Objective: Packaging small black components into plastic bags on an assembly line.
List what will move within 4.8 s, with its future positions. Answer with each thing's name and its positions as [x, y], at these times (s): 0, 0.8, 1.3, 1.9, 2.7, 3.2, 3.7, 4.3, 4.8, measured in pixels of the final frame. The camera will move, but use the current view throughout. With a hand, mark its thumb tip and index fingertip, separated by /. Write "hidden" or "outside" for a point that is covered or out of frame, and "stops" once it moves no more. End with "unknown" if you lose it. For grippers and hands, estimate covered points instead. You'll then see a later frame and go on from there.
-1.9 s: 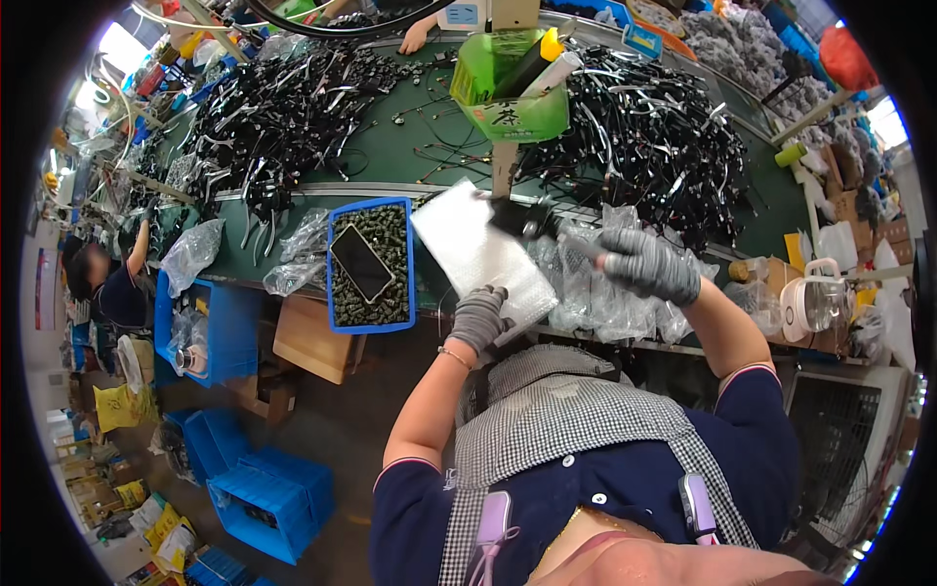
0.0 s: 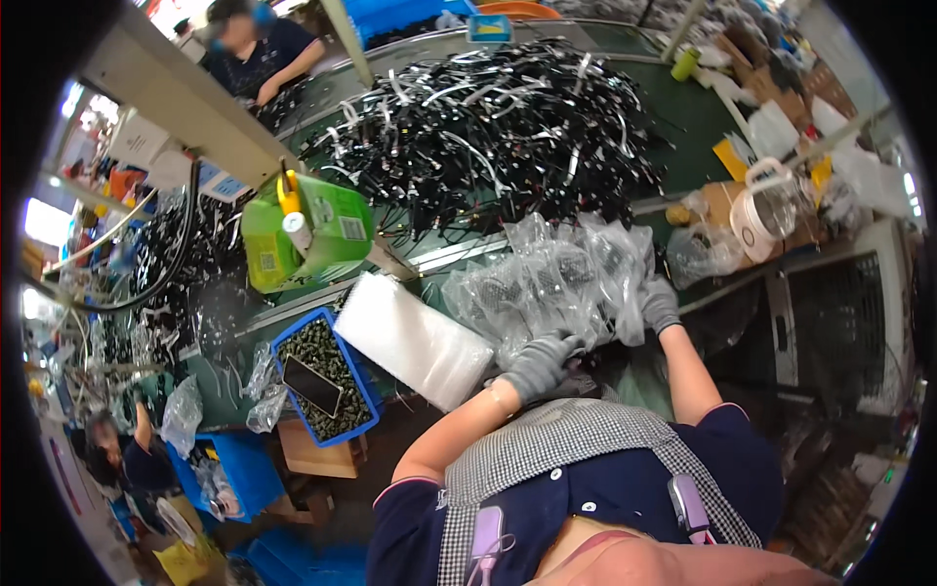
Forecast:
clear bubble bag: [627, 281] [609, 290] [609, 290] [609, 290] hidden hidden hidden hidden hidden
black brake lever with cable: hidden [516, 190] [448, 362] [451, 362] hidden hidden hidden hidden hidden
clear bubble bag: [414, 341] [414, 341] [414, 341] [396, 350] [613, 282] hidden hidden hidden hidden
black brake lever with cable: hidden hidden hidden hidden hidden hidden [487, 279] [453, 363] [445, 363]
left hand: [576, 359]/[580, 342] [461, 373]/[449, 363] [458, 351]/[456, 346] [434, 375]/[437, 366] [600, 341]/[596, 336] [454, 368]/[448, 358] [456, 367]/[448, 365] [416, 349]/[416, 344] [424, 387]/[428, 382]
right hand: [634, 284]/[637, 275] [535, 167]/[543, 168] [489, 377]/[499, 378] [495, 370]/[498, 362] [618, 257]/[618, 247] [502, 211]/[496, 208] [513, 255]/[520, 236] [496, 372]/[501, 364] [481, 368]/[492, 365]

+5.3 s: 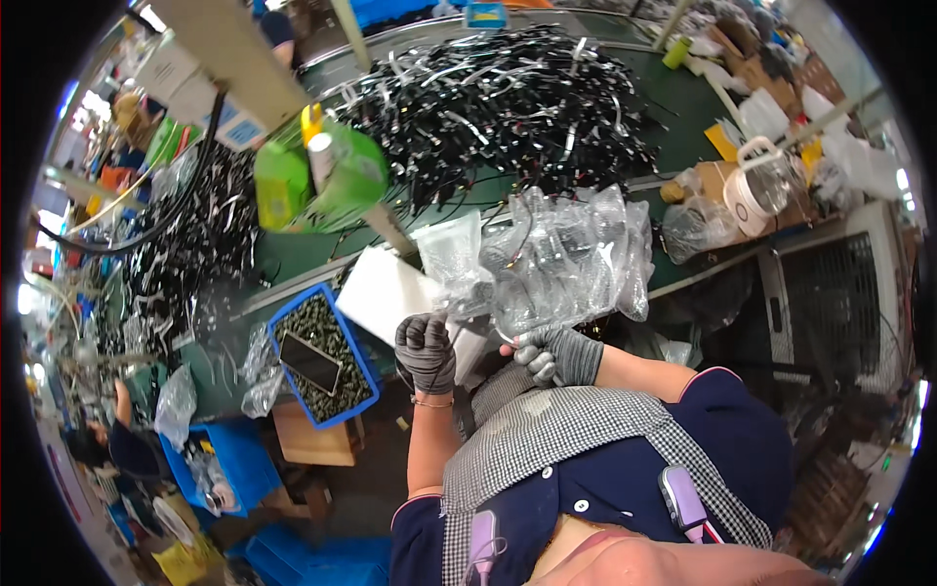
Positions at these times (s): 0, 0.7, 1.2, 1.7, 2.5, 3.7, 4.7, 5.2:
clear bubble bag: [455, 267] [490, 274] [500, 261] hidden hidden hidden hidden hidden
bunch of bagged brake levers: [568, 264] [581, 251] [574, 246] [591, 251] stops
black brake lever with cable: hidden hidden hidden hidden hidden [428, 350] [481, 291] [519, 294]
clear bubble bag: [384, 297] [384, 297] [384, 297] [384, 297] [384, 297] [384, 297] [443, 286] [507, 290]
left hand: [438, 325]/[443, 315] [546, 308]/[525, 289] [553, 268]/[502, 253] [579, 269]/[555, 245] [499, 317]/[484, 299] [457, 326]/[452, 325] [504, 342]/[504, 331] [555, 337]/[553, 329]
right hand: [515, 339]/[510, 348] [617, 287]/[619, 271] [569, 268]/[566, 246] [508, 186]/[500, 172] [435, 172]/[432, 164] [487, 360]/[479, 364] [531, 304]/[523, 315] [486, 220]/[479, 214]

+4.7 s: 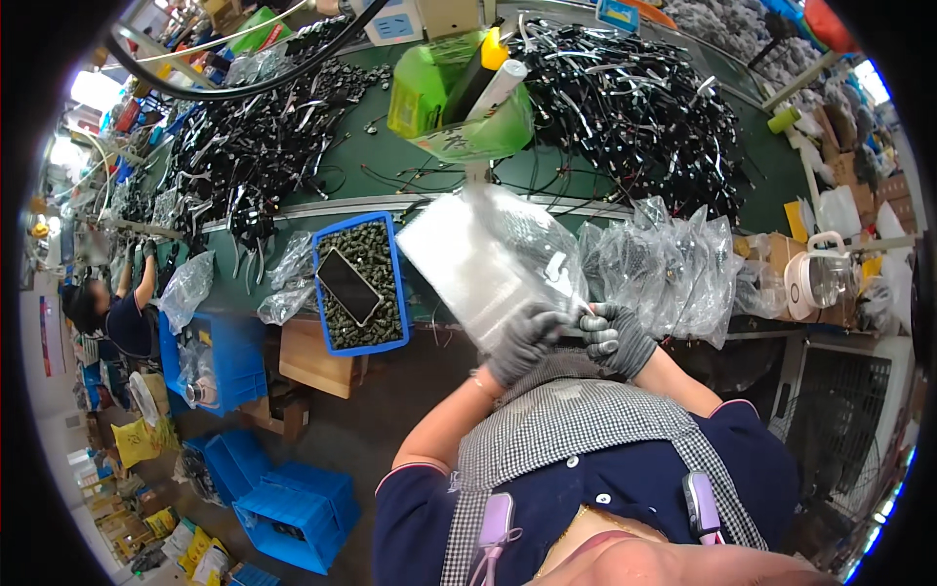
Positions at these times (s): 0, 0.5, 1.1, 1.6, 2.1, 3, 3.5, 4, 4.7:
black brake lever with cable: [553, 274] [575, 289] hidden hidden hidden hidden hidden hidden hidden
clear bubble bag: [531, 256] [571, 282] [543, 285] [543, 285] [543, 285] [543, 285] hidden hidden hidden
black brake lever with cable: hidden hidden [526, 185] [504, 305] [512, 297] [569, 276] [585, 276] [589, 259] hidden
clear bubble bag: [454, 264] [454, 264] [454, 264] [454, 264] [454, 264] [544, 262] [570, 249] [582, 242] [572, 276]
left hand: [561, 331]/[566, 320] [595, 342]/[594, 333] [508, 318]/[502, 312] [507, 302]/[509, 290] [470, 278]/[473, 275] [581, 326]/[584, 319] [606, 310]/[608, 300] [572, 285]/[572, 275] [587, 329]/[593, 307]
right hand: [595, 304]/[585, 312] [573, 208]/[568, 199] [550, 193]/[559, 194] [586, 331]/[579, 343] [561, 325]/[562, 322] [591, 323]/[585, 326] [615, 323]/[612, 317] [628, 307]/[618, 312] [689, 186]/[690, 184]

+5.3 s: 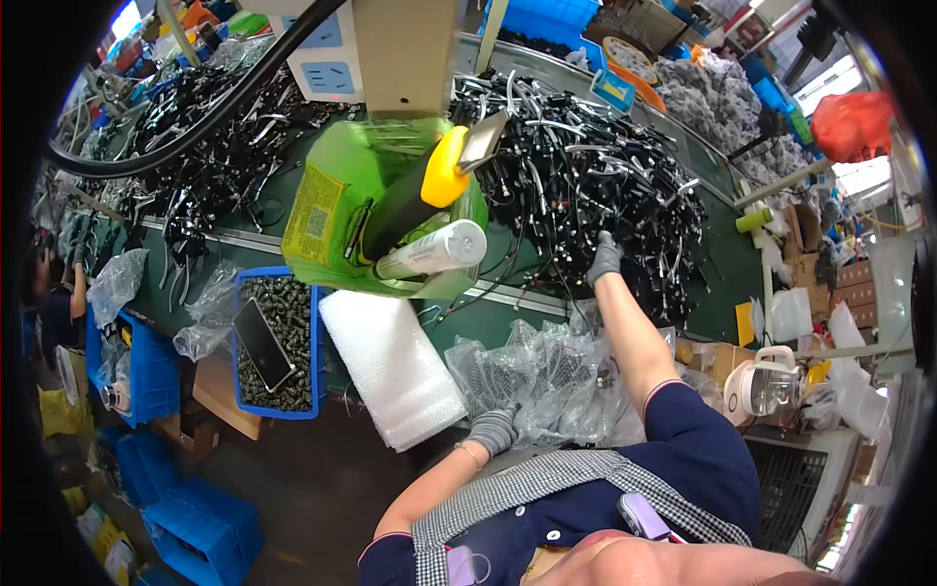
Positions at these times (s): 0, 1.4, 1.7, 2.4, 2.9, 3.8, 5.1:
black brake lever with cable: hidden hidden [538, 244] [494, 298] [427, 399] [412, 386] [542, 418]
clear bubble bag: [391, 366] [391, 366] [391, 366] [391, 366] [391, 366] [382, 379] [538, 407]
left hand: [516, 429]/[515, 406] [514, 426]/[515, 402] [504, 431]/[502, 411] [417, 411]/[413, 396] [414, 383]/[414, 371] [379, 415]/[387, 413] [550, 484]/[554, 477]
right hand: [604, 229]/[605, 233] [519, 201]/[510, 205] [565, 228]/[570, 220] [513, 315]/[512, 326] [480, 461]/[470, 455] [474, 432]/[449, 436] [574, 423]/[553, 416]

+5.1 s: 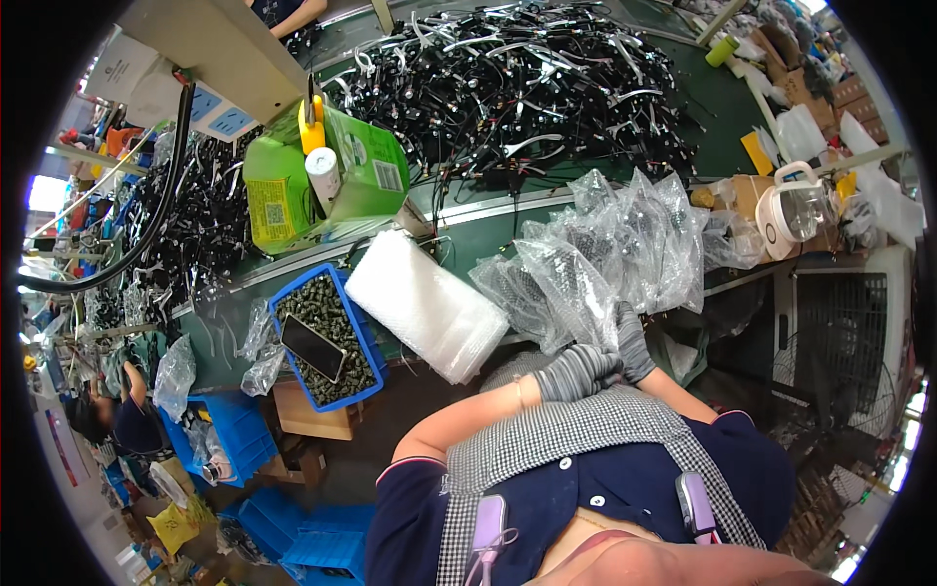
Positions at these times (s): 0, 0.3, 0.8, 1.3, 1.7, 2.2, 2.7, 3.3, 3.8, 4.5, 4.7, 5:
clear bubble bag: [571, 293] [558, 299] [551, 249] [530, 273] hidden hidden hidden hidden hidden hidden hidden hidden
black brake lever with cable: hidden hidden hidden [497, 182] [473, 265] [496, 318] [461, 390] [460, 328] [511, 277] hidden hidden hidden
clear bubble bag: [426, 308] [426, 308] [426, 308] [426, 308] [426, 308] [426, 308] [426, 308] [426, 308] [479, 270] [499, 268] [488, 287] [488, 287]
black brake lever with cable: hidden hidden hidden hidden hidden hidden hidden hidden hidden [526, 166] [509, 174] [512, 184]
left hand: [609, 365]/[611, 357] [546, 325]/[530, 322] [547, 257]/[528, 251] [464, 338]/[456, 329] [468, 336]/[464, 330] [441, 296]/[444, 292] [439, 310]/[441, 306] [431, 310]/[433, 304] [523, 336]/[520, 327] [553, 308]/[534, 294] [528, 325]/[522, 313] [462, 343]/[453, 331]
right hand: [616, 298]/[595, 299] [586, 323]/[591, 308] [551, 211]/[547, 207] [532, 181]/[542, 182] [546, 305]/[536, 296] [539, 353]/[534, 344] [528, 403]/[511, 388] [516, 345]/[515, 328] [546, 291]/[538, 309] [552, 166]/[548, 159] [542, 168]/[545, 159] [548, 190]/[555, 181]

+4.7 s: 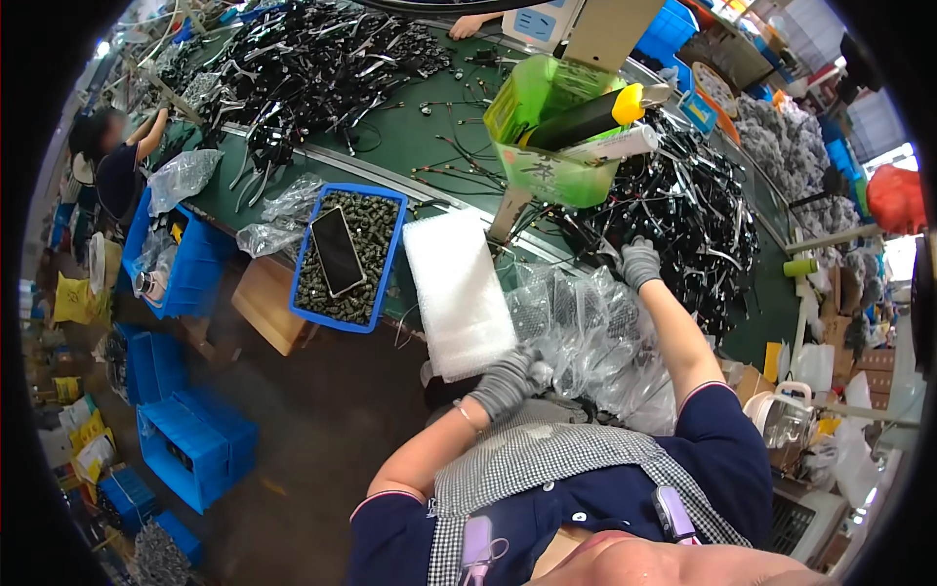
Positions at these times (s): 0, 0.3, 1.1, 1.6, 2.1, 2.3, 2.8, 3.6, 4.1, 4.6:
black brake lever with cable: [593, 245] [594, 254] [503, 339] [485, 317] hidden hidden hidden hidden hidden hidden
clear bubble bag: [460, 293] [460, 293] [460, 293] [459, 286] [540, 314] stops
black brake lever with cable: hidden hidden hidden hidden hidden hidden [570, 233] [541, 309] [516, 343] [481, 339]
left hand: [534, 370]/[535, 357] [470, 345]/[470, 329] [475, 296]/[477, 297] [456, 329]/[465, 321] [545, 365]/[553, 337] [556, 379]/[564, 347] [420, 359]/[429, 359] [497, 356]/[493, 346] [479, 305]/[482, 303] [464, 339]/[473, 335]
right hand: [621, 259]/[627, 254] [618, 279]/[626, 277] [536, 384]/[536, 386] [528, 356]/[522, 363] [592, 342]/[590, 340] [629, 268]/[630, 269] [604, 263]/[608, 267] [573, 382]/[568, 388] [548, 393]/[539, 400] [513, 383]/[520, 380]

